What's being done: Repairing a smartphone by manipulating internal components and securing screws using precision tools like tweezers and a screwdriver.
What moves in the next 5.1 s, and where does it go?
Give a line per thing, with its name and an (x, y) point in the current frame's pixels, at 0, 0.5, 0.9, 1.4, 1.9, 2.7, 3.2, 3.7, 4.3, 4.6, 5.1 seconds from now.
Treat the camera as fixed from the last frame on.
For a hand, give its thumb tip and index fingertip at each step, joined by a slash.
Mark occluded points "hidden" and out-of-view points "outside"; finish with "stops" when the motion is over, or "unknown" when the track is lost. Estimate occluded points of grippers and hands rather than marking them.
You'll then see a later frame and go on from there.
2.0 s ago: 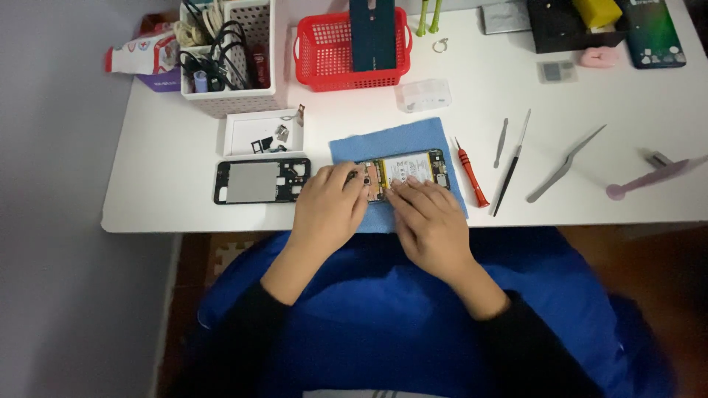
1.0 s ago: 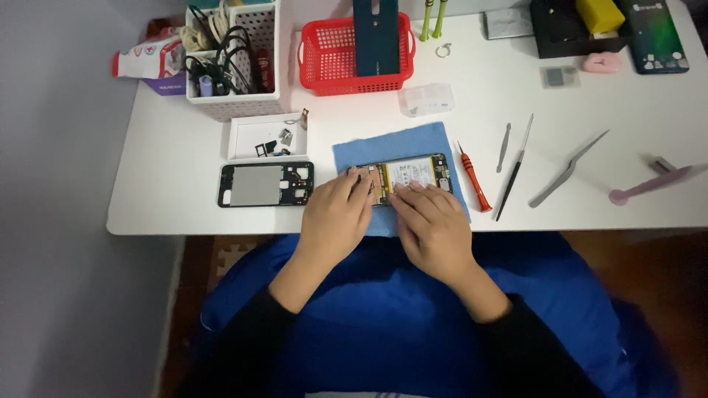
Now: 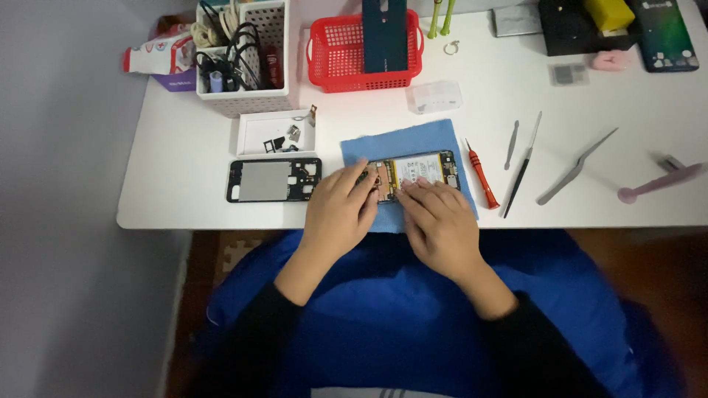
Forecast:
left hand: (375, 190)/(376, 175) (377, 186)/(374, 174) (375, 188)/(373, 178) (372, 200)/(372, 181) (383, 211)/(377, 184) stops
right hand: (405, 210)/(394, 191) (405, 211)/(394, 192) (395, 195)/(382, 177) (384, 188)/(383, 180) (383, 164)/(383, 153) (365, 164)/(382, 155) (365, 171)/(381, 154) (363, 171)/(381, 156) (370, 168)/(379, 154) (365, 169)/(382, 152) (378, 167)/(375, 157)

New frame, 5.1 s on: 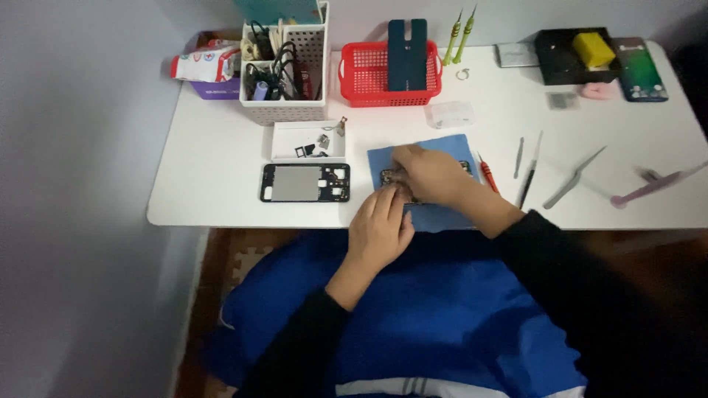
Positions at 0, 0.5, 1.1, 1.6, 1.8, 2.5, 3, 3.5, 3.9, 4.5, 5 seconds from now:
left hand: (408, 212)/(402, 191) (411, 210)/(405, 189) (410, 206)/(403, 180) (410, 196)/(395, 192) (404, 188)/(395, 194) (396, 190)/(399, 185) (400, 189)/(400, 182) (398, 176)/(395, 167) (400, 176)/(389, 164) (403, 178)/(382, 154) (398, 176)/(384, 164)
right hand: (401, 174)/(397, 165) (401, 168)/(411, 154) (403, 166)/(408, 160) (408, 161)/(411, 159) (407, 161)/(409, 159) (411, 159)/(411, 159) (412, 161)/(412, 159) (411, 159)/(412, 158) (411, 160)/(412, 159) (416, 152)/(417, 153) (418, 154)/(418, 155)

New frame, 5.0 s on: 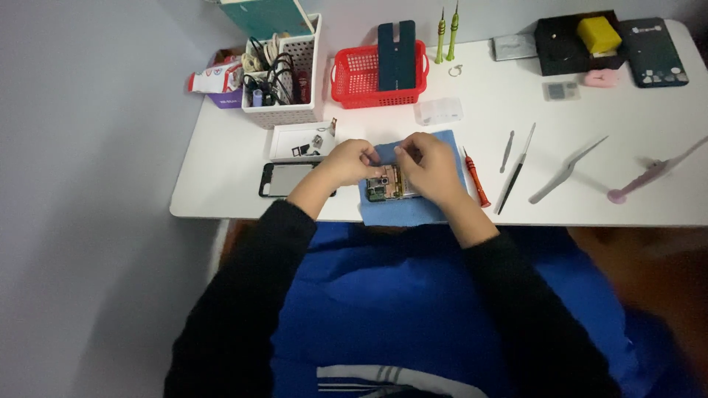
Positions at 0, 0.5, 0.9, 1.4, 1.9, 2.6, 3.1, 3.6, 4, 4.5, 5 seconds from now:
left hand: (385, 172)/(376, 161) (383, 176)/(375, 161) (384, 177)/(376, 167) (374, 170)/(368, 164) (374, 173)/(367, 167) (379, 163)/(363, 170) (379, 175)/(372, 171) (375, 173)/(372, 168) stops
right hand: (399, 149)/(401, 151) (398, 151)/(400, 151) (396, 154)/(398, 152) (389, 167)/(395, 162) (389, 166)/(396, 163) (388, 159)/(396, 162) (393, 149)/(400, 159) (387, 158)/(395, 160) (386, 172)/(391, 163) stops

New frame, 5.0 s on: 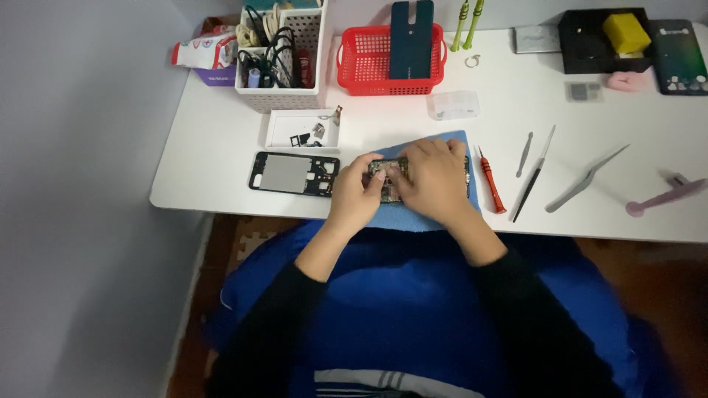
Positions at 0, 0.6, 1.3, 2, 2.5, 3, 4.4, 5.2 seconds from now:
left hand: (381, 172)/(380, 159) (378, 172)/(378, 163) (370, 168)/(378, 157) (368, 172)/(377, 159) (374, 181)/(368, 151) (390, 218)/(385, 195) (391, 219)/(385, 198) (377, 215)/(378, 204)
right hand: (394, 170)/(402, 159) (391, 174)/(399, 163) (391, 170)/(398, 163) (385, 173)/(400, 165) (387, 169)/(405, 161) (386, 172)/(409, 162) (387, 173)/(401, 164) (440, 186)/(441, 171)

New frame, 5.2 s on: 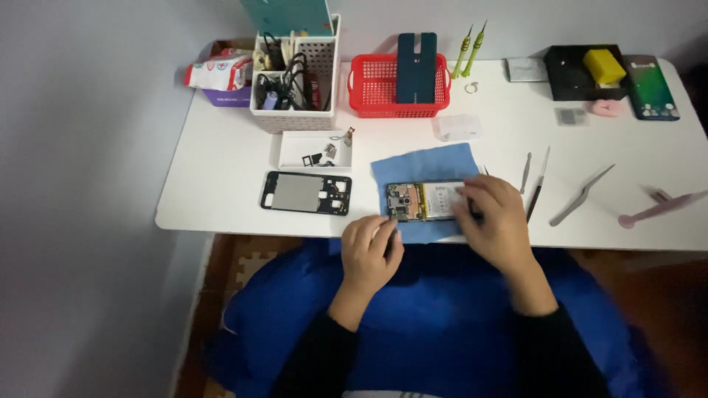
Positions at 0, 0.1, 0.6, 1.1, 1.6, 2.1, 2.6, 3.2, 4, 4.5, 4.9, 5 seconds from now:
small sensor with flex cable: (348, 135) (348, 135) (348, 135) (348, 135) (354, 140) (360, 147) (415, 196) (420, 200) stops
left hand: (396, 232)/(397, 221) (394, 232)/(397, 226) (400, 231)/(398, 227) (395, 224)/(391, 232) (334, 154)/(351, 123) (352, 160)/(360, 149) (421, 201)/(420, 200) (415, 220)/(419, 207) (424, 230)/(423, 215) (423, 230)/(418, 211) stops
right hand: (454, 203)/(456, 188) (457, 214)/(461, 194) (462, 235)/(466, 232) (475, 227)/(476, 238) (475, 227)/(473, 234) (474, 230)/(475, 232) stops

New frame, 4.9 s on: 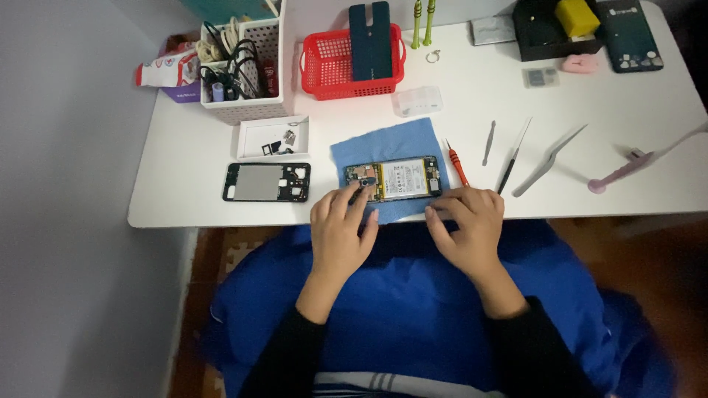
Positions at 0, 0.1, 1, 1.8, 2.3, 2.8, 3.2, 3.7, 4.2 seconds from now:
silver tweezers: (551, 160) (551, 160) (551, 160) (551, 160) (551, 160) (551, 160) (551, 160) (551, 160) (544, 174)
left hand: (374, 211)/(369, 190) (374, 211)/(369, 191) (376, 214)/(363, 185) (380, 214)/(378, 193) (381, 216)/(379, 194) (385, 207)/(380, 196) (382, 202)/(381, 197) (376, 207)/(378, 195) (380, 202)/(374, 204)
right hand: (428, 207)/(432, 206) (427, 207)/(432, 207) (429, 206)/(433, 206) (428, 207)/(433, 207) (428, 209)/(433, 206) (428, 208)/(432, 207) (430, 206)/(434, 207) (532, 178)/(539, 156) (499, 206)/(539, 177)

